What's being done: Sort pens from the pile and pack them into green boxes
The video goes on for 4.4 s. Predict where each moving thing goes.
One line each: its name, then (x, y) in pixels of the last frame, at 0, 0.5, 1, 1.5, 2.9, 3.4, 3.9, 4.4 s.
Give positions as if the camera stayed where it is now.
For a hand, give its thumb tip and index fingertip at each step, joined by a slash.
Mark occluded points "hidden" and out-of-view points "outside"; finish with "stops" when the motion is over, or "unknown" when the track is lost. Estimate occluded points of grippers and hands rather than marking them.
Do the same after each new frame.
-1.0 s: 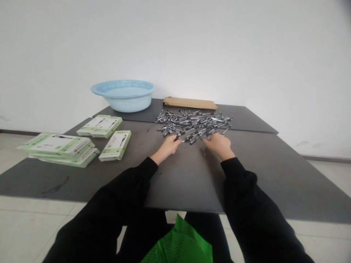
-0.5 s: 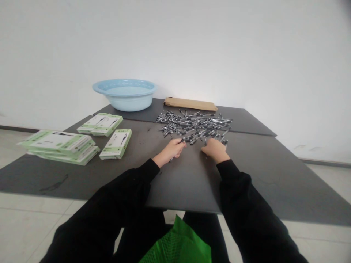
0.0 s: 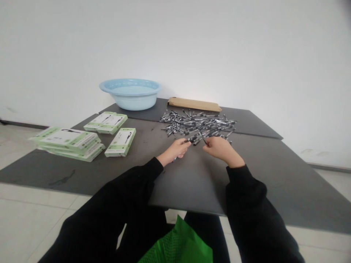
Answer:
black and clear pen: (182, 148) (183, 149) (186, 153) (187, 153) (131, 121) (138, 124) (137, 130) (136, 131)
left hand: (192, 143)/(188, 145) (189, 139)/(192, 146) (194, 145)/(196, 152) (196, 147)/(197, 155) (127, 112)/(129, 111) (139, 117)/(143, 115) (138, 120)/(141, 124) (137, 120)/(139, 123)
right hand: (206, 146)/(208, 150) (202, 139)/(196, 137) (209, 129)/(220, 112) (206, 129)/(208, 129) (191, 146)/(187, 148) (178, 121)/(173, 121) (163, 108)/(164, 106) (162, 109)/(164, 107)

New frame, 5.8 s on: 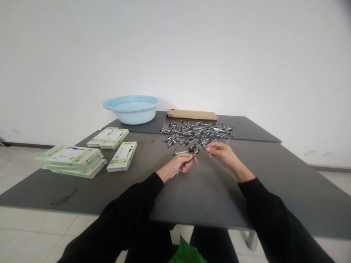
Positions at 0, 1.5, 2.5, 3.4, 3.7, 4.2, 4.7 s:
black and clear pen: (187, 161) (190, 164) (195, 157) (193, 152) (194, 153) (196, 153) (190, 149)
left hand: (195, 157)/(197, 163) (198, 157)/(199, 167) (197, 156)/(199, 162) (193, 149)/(192, 155) (193, 151)/(194, 161) (196, 153)/(196, 161) (187, 148)/(188, 153)
right hand: (206, 150)/(206, 149) (200, 159)/(200, 158) (207, 145)/(207, 147) (205, 145)/(205, 148) (205, 145)/(205, 148) (204, 146)/(204, 149) (200, 151)/(199, 147)

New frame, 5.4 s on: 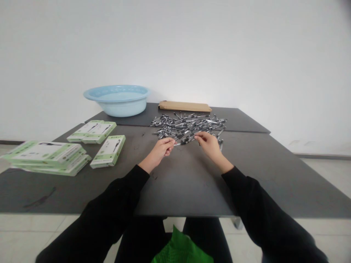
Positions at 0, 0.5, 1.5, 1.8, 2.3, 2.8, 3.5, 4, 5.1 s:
black and clear pen: (184, 142) (188, 141) (183, 143) (157, 142) (131, 150) (113, 141) (129, 149) (129, 148) (136, 149)
black and clear pen: (174, 145) (174, 145) (174, 145) (174, 145) (174, 145) (174, 145) (174, 145) (174, 145) (185, 142)
left hand: (177, 142)/(175, 145) (181, 148)/(180, 150) (180, 148)/(176, 151) (161, 142)/(160, 147) (130, 153)/(129, 153) (117, 145)/(114, 147) (134, 150)/(128, 152) (141, 150)/(132, 143) (184, 148)/(186, 146)
right hand: (195, 138)/(194, 138) (201, 134)/(201, 135) (192, 138)/(193, 139) (194, 136)/(192, 139) (187, 150)/(186, 153) (187, 154)/(185, 157) (187, 156)/(185, 159) (188, 156)/(184, 157) (224, 139)/(223, 142)

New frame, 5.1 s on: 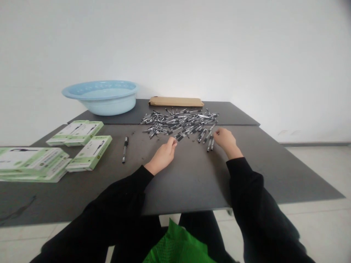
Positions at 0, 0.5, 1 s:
black and clear pen: (177, 140) (171, 137) (162, 131)
left hand: (175, 145)/(177, 144) (170, 140)/(173, 142) (161, 132)/(163, 134)
right hand: (215, 134)/(215, 137) (203, 134)/(200, 135) (199, 137)/(194, 136)

